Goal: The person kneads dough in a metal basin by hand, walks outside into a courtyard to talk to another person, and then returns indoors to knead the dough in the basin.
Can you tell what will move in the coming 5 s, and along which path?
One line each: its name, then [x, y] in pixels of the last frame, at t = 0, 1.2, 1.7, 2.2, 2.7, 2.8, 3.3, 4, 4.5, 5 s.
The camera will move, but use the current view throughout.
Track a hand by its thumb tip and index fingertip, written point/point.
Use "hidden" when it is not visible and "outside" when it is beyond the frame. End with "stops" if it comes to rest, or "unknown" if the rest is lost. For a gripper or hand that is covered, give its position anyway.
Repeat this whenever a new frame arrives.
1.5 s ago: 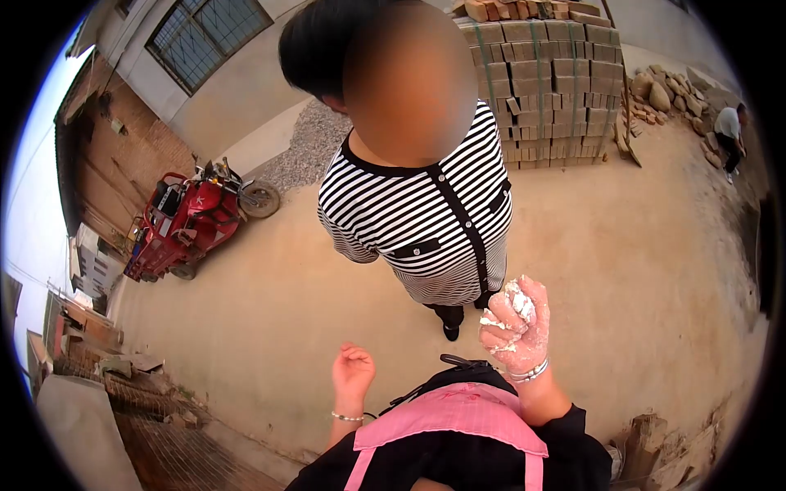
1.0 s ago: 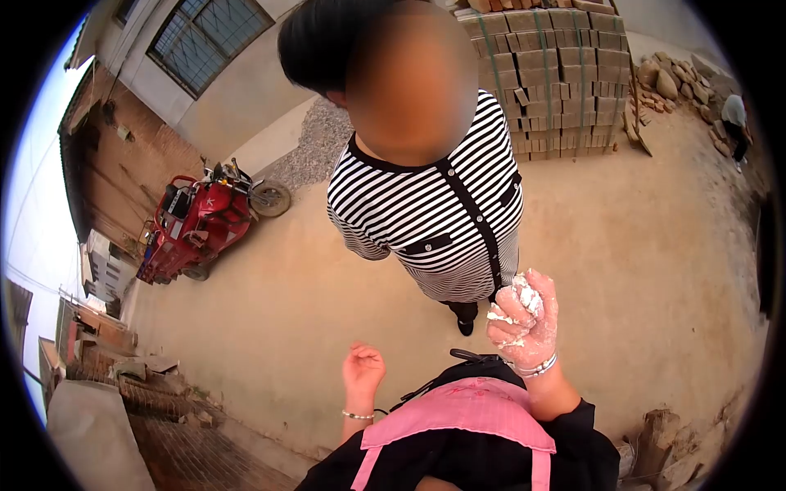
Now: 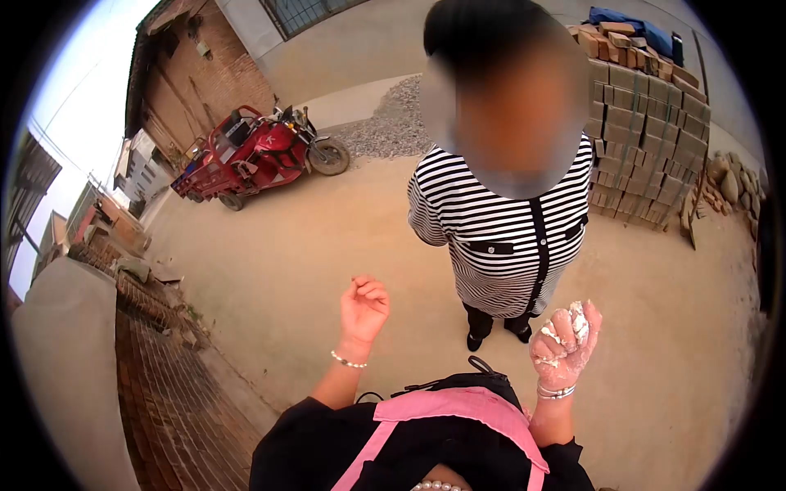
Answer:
left hand: [356, 278]/[353, 281] [387, 328]/[384, 328] [397, 321]/[394, 319] [396, 328]/[394, 329] [391, 330]/[387, 330] [391, 329]/[387, 328] [396, 328]/[392, 327] [571, 286]/[570, 284] [695, 307]/[696, 306] [737, 321]/[739, 319]
right hand: [587, 302]/[581, 341] [588, 301]/[580, 340] [601, 306]/[588, 352] [592, 314]/[583, 352] [588, 308]/[577, 350] [585, 307]/[574, 350] [591, 315]/[579, 356] [686, 418]/[662, 447] unknown

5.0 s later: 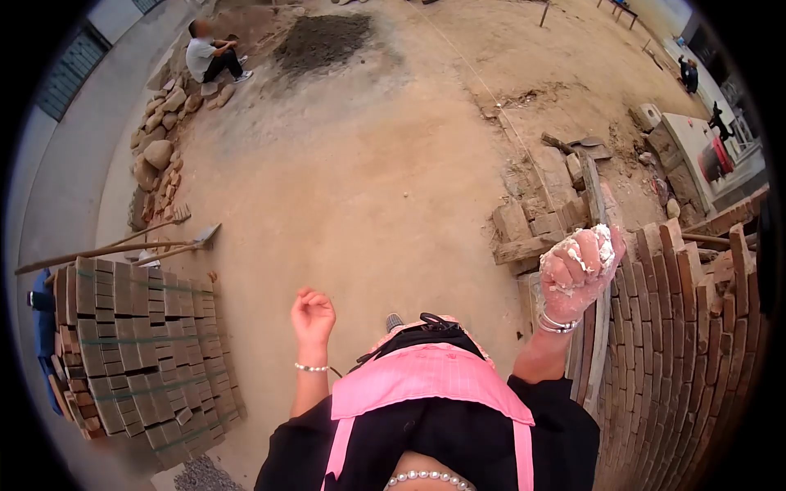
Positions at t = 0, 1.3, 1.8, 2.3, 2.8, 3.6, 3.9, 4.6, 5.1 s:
left hand: [303, 290]/[300, 293] [443, 8]/[441, 5] outside [545, 5]/[545, 2] outside [572, 14]/[571, 12] [567, 17]/[567, 16] [574, 7]/[573, 6] outside
right hand: [613, 226]/[604, 269] [563, 29]/[541, 26] [557, 24]/[538, 19] [610, 86]/[594, 77] [600, 91]/[585, 76] [617, 55]/[602, 45] [651, 63]/[638, 56] [663, 24]/[654, 20] [633, 13]/[631, 15]

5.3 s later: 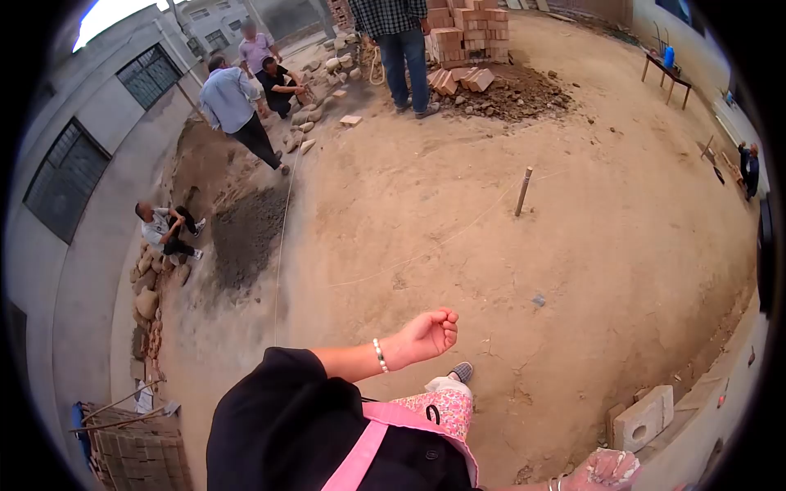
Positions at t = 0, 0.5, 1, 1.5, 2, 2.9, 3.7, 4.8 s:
left hand: [449, 314]/[445, 313] [549, 185]/[547, 182] [708, 147]/[708, 144] [708, 129]/[708, 127] unknown
right hand: [635, 474]/[616, 483] [757, 270]/[750, 281] unknown

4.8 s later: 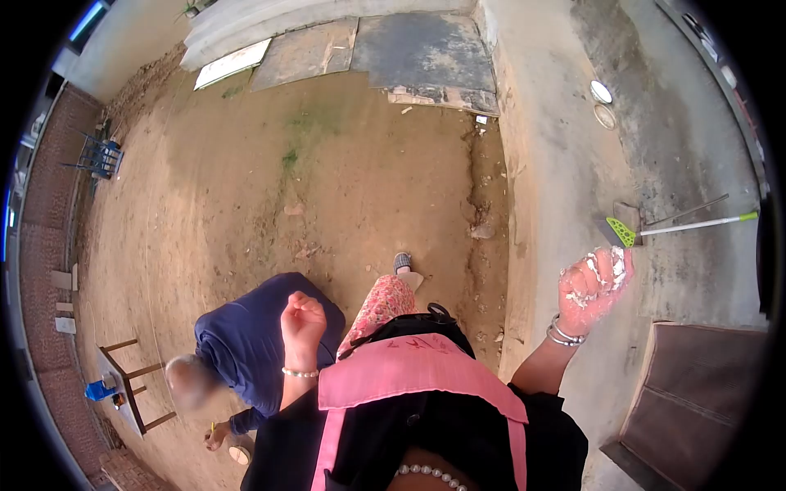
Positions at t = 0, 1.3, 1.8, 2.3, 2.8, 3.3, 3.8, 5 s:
left hand: [295, 295]/[291, 296] outside unknown
right hand: [628, 252]/[615, 282] outside outside unknown

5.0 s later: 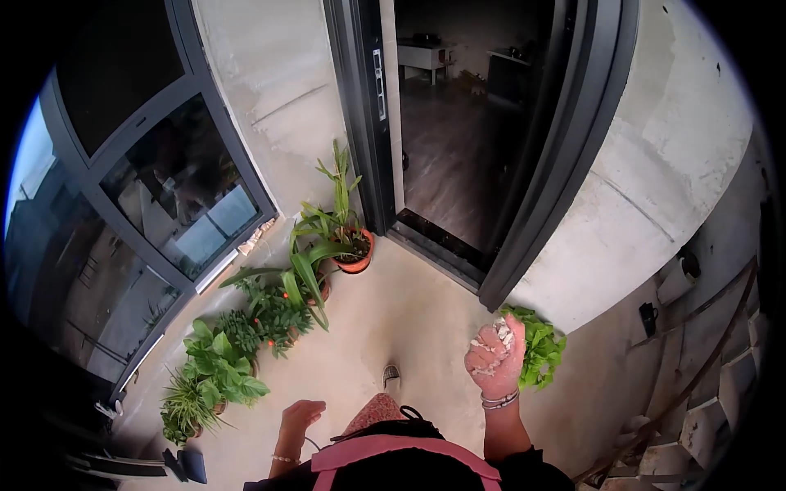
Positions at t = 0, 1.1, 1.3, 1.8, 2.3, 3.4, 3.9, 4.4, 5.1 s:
large metal basin: hidden [527, 72] [527, 72] [527, 72] [527, 72] [551, 111] stops
left hand: [310, 402]/[320, 402] [425, 108]/[428, 112] [447, 94]/[449, 97] [490, 60]/[493, 61] [523, 59]/[527, 61] [557, 88]/[561, 92] stops
right hand: [511, 316]/[509, 351] [502, 88]/[501, 89] [506, 78]/[503, 79] [522, 59]/[518, 60] [548, 57]/[543, 57] [544, 91]/[544, 92] [546, 92]/[546, 92] [543, 91]/[544, 92] [560, 105]/[559, 107]

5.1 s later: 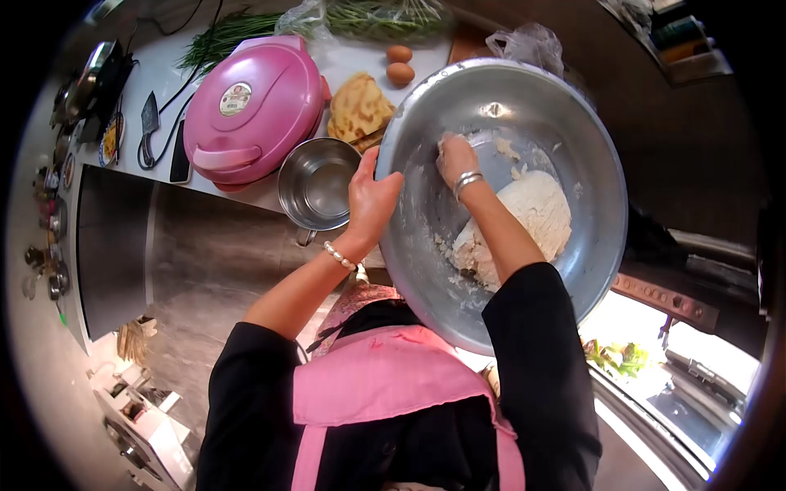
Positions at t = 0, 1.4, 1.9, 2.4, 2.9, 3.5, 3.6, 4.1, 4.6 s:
right hand: [431, 162]/[432, 165] [517, 121]/[515, 125] [506, 117]/[505, 120] [438, 150]/[449, 144] [537, 157]/[541, 154] [546, 167]/[547, 166] [521, 146]/[522, 146] [566, 251]/[566, 251] [580, 237]/[580, 221]

